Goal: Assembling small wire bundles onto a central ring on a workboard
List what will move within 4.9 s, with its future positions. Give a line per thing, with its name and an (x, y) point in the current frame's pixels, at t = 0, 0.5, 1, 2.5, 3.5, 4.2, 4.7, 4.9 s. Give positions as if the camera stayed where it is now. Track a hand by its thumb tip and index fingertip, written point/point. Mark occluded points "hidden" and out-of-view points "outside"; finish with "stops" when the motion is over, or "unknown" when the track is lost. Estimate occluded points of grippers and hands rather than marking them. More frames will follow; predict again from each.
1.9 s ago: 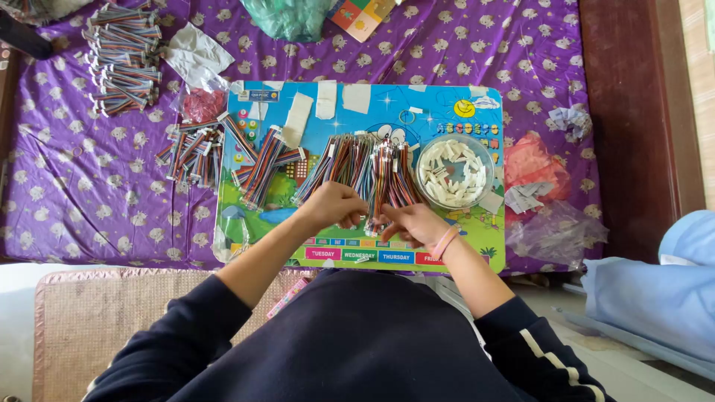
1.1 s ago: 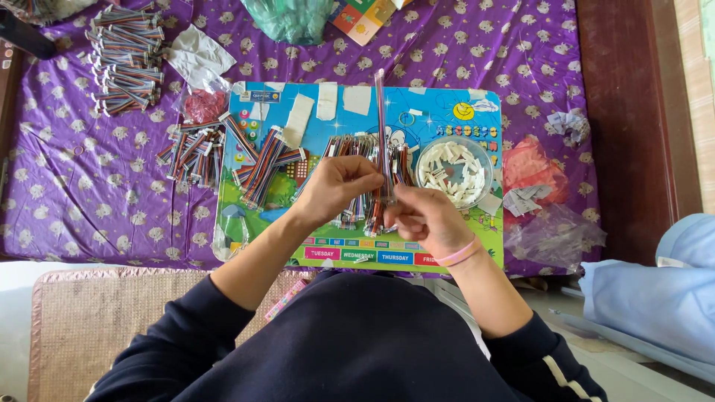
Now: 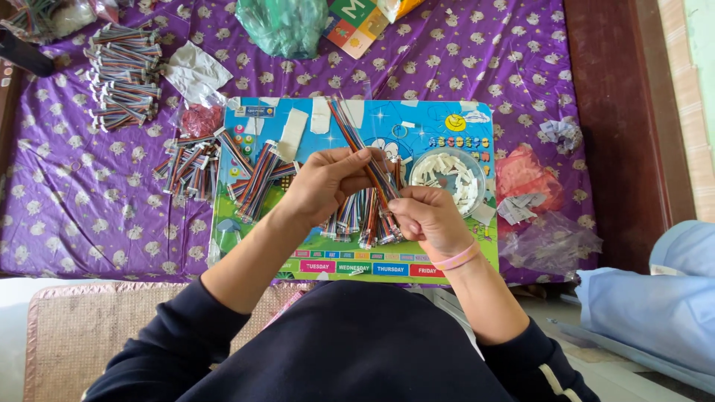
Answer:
multicolored wire bundle: (363, 154) (361, 165) (363, 219) (360, 226) (350, 220) (340, 231) stops
left hand: (366, 152)/(377, 153) (348, 123)/(358, 128) (394, 183)/(395, 188) (391, 190)/(388, 203) (382, 188)/(386, 194) (380, 211)/(384, 213) (383, 221)/(389, 221) (382, 222)/(388, 223)
right hand: (390, 204)/(394, 212) (380, 219)/(380, 230) (396, 163)/(389, 167) (392, 162)/(385, 175) (397, 162)/(397, 199) (392, 204)/(386, 195) (397, 211)/(389, 207) (399, 215)/(390, 205)

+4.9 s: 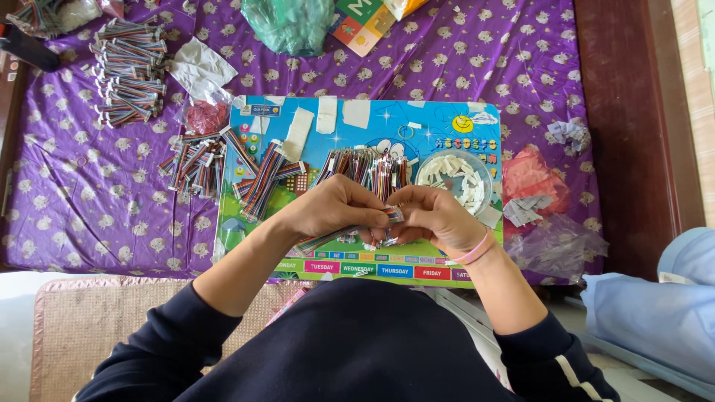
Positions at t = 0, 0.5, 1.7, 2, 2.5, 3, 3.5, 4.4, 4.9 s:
multicolored wire bundle: (344, 230) (340, 227) (332, 223) (331, 226) (328, 230) (332, 220) (340, 206) (242, 174) (242, 174)
left hand: (384, 223)/(390, 225) (387, 223)/(391, 225) (377, 221)/(381, 221) (379, 225)/(381, 227) (378, 220)/(379, 229) (371, 218)/(375, 229) (385, 199)/(372, 212) (363, 220)/(358, 211) (358, 194)/(353, 208)
right hand: (401, 216)/(392, 206) (401, 215)/(393, 205) (401, 215)/(393, 204) (403, 214)/(399, 206) (390, 216)/(387, 209) (390, 219)/(388, 213) (396, 199)/(393, 192) (430, 185)/(446, 174) (460, 154)/(457, 165)

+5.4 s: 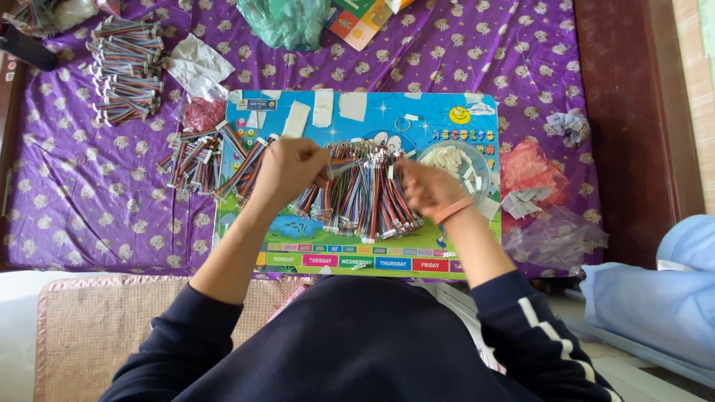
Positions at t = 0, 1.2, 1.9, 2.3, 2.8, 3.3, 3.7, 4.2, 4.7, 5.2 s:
multicolored wire bundle: (341, 165) (354, 155) (364, 217) (359, 217) (364, 221) (360, 221) (358, 221) (355, 219) stops
left hand: (327, 155)/(329, 172) (360, 152)/(368, 158) (388, 187)/(385, 196) (383, 190)/(383, 196) (386, 192)/(386, 200) (385, 192)/(383, 200) (382, 189)/(382, 195) (382, 188)/(381, 194) (380, 187)/(378, 193) (384, 186)/(386, 192)
right hand: (407, 160)/(403, 167) (374, 208)/(378, 215) (392, 163)/(389, 178) (396, 167)/(394, 172) (393, 166)/(388, 170) (393, 169)/(389, 173) (397, 163)/(387, 177) (399, 166)/(404, 198) (400, 168)/(399, 193) (393, 161)/(391, 178)

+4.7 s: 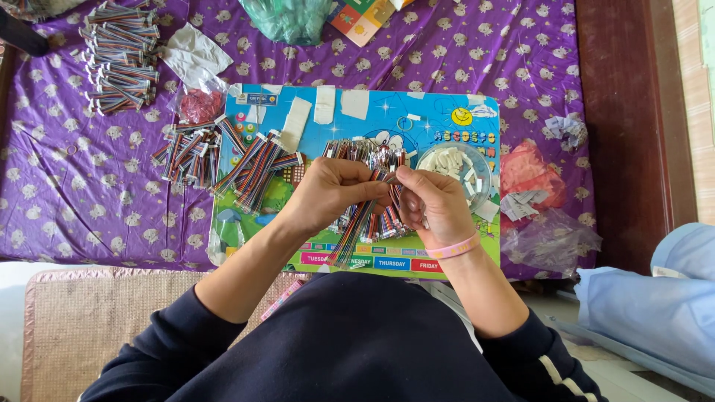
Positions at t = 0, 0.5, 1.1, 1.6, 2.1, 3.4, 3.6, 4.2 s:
multicolored wire bundle: (359, 219) (354, 217) (349, 220) (348, 213) (343, 217) (325, 219) stops
handful of white plastic connectors: (425, 217) (420, 208) (416, 198) (425, 213) (426, 216) (429, 220) (429, 219) hidden
left hand: (385, 187)/(382, 193) (388, 186)/(390, 193) (387, 203)/(387, 207) (382, 194)/(383, 200) (382, 207)/(386, 207) (368, 216)/(371, 215) stops
right hand: (404, 169)/(403, 194) (398, 162)/(395, 178) (405, 177)/(389, 169) (394, 179)/(386, 180) (394, 200)/(386, 190) (392, 204)/(384, 194) (391, 205)/(385, 195) (381, 208)/(381, 200)

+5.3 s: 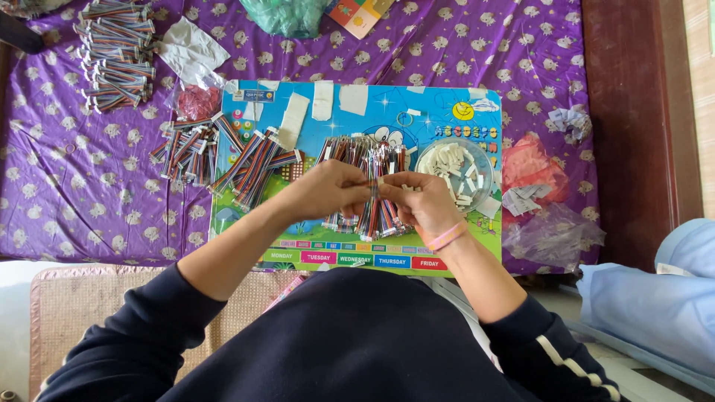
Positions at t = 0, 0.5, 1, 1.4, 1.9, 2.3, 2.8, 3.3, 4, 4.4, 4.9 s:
multicolored wire bundle: (324, 201) (273, 148) stops
multicolored wire bundle: hidden hidden (371, 154) (363, 149) (375, 171) (372, 208) (371, 208) (358, 209) (353, 208) (340, 209) (334, 207)
handful of white plastic connectors: hidden (439, 193) hidden hidden hidden hidden hidden (425, 190) (428, 206) (436, 209) (436, 212)
left hand: (370, 190)/(368, 208) (369, 222)/(345, 225) (377, 197)/(383, 192) (368, 148)/(376, 159) (376, 120)/(386, 131) (395, 182)/(397, 186) (396, 181)/(395, 185) (388, 187)/(393, 192) (389, 198)/(394, 202) (377, 206)/(382, 208) (375, 208)/(378, 209)
right hand: (381, 188)/(382, 184) (424, 157)/(413, 160) (380, 202)/(378, 207) (378, 205)/(383, 211) (393, 209)/(388, 216) (400, 152)/(391, 165) (399, 152)/(397, 159) (413, 172)/(407, 164) (403, 184)/(391, 178) (405, 189)/(395, 180) (403, 193)/(393, 184)

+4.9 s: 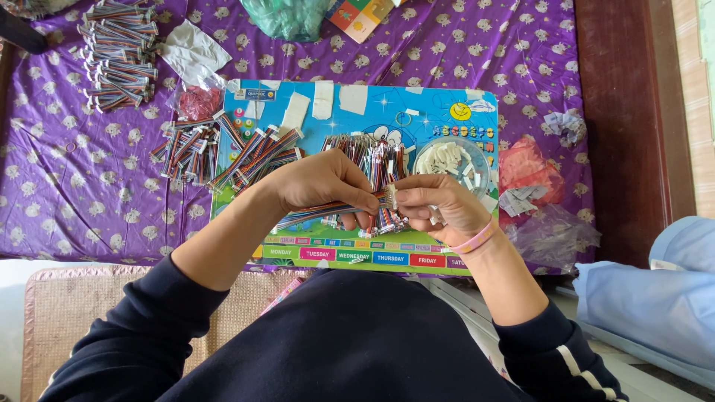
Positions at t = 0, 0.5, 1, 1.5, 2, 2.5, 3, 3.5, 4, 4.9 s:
multicolored wire bundle: (333, 209) (330, 207) (329, 208) (330, 207) (333, 208) (338, 192) (299, 184) (340, 194) (266, 151) (266, 151)
handful of white plastic connectors: (435, 214) (433, 219) (430, 221) hidden hidden hidden hidden hidden (444, 194) hidden
left hand: (374, 211)/(377, 211) (370, 209)/(371, 211) (369, 205)/(370, 209) (374, 207)/(376, 214) (368, 207)/(373, 221) (371, 189)/(364, 201) (334, 165)/(334, 179) (363, 192)/(355, 199) (358, 209)/(351, 205) (357, 150)/(374, 165)
right hand: (401, 195)/(392, 186) (395, 202)/(388, 192) (390, 197)/(386, 188) (390, 199)/(386, 192) (386, 204)/(383, 198) (390, 190)/(389, 182) (390, 176)/(386, 178) (378, 184)/(373, 186) (431, 151)/(418, 157) (397, 188)/(395, 201)

